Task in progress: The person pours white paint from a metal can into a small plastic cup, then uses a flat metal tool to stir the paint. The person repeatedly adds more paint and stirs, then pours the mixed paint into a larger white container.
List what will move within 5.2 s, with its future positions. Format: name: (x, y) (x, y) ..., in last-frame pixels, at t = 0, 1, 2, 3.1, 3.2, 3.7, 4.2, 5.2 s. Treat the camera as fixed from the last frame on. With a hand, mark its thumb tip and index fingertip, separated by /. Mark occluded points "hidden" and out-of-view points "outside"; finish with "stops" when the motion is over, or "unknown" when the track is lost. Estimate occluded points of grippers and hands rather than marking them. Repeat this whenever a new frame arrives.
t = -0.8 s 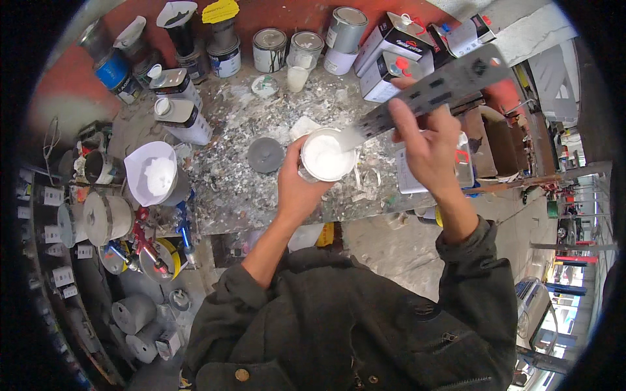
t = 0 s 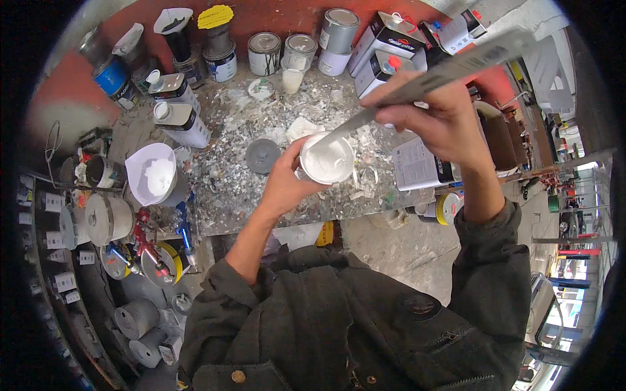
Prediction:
small plastic cup of white paint: (326, 159) (283, 137) (95, 138) (98, 154) (95, 155) (97, 156) (102, 155) (111, 159)
flat metal mixing stick: (416, 90) (346, 45) (45, 94) (174, 59) (185, 72) (165, 87) (212, 96) (221, 113)
left hand: (330, 188)/(315, 137) (296, 169)/(273, 117) (111, 166)/(95, 125) (110, 180)/(94, 139) (109, 180)/(93, 139) (109, 182)/(94, 141) (112, 180)/(97, 139) (113, 180)/(102, 142)
right hand: (376, 119)/(367, 100) (318, 81)/(311, 59) unknown

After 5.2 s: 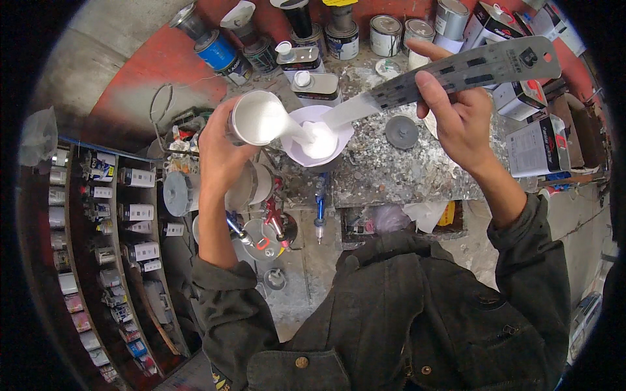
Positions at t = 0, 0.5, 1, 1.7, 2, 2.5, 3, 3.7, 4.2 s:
small plastic cup of white paint: (256, 118) (258, 117) (258, 116) (252, 106) (241, 100) (242, 104) (260, 113) (264, 117) (260, 112)
flat metal mixing stick: (435, 79) (438, 82) (440, 84) (441, 86) (440, 87) (436, 90) (437, 92) (440, 94) (442, 95)
left hand: (257, 141)/(244, 100) (255, 140)/(245, 98) (254, 136)/(247, 95) (261, 132)/(236, 87) (261, 128)/(228, 82) (261, 129)/(230, 86) (263, 135)/(246, 94) (263, 135)/(255, 95) (259, 130)/(252, 91)
right hand: (419, 78)/(407, 70) (418, 83)/(403, 73) (418, 86)/(411, 89) (418, 88)/(410, 92) (416, 88)/(404, 83) (411, 91)/(398, 78) (411, 92)/(398, 72) stops

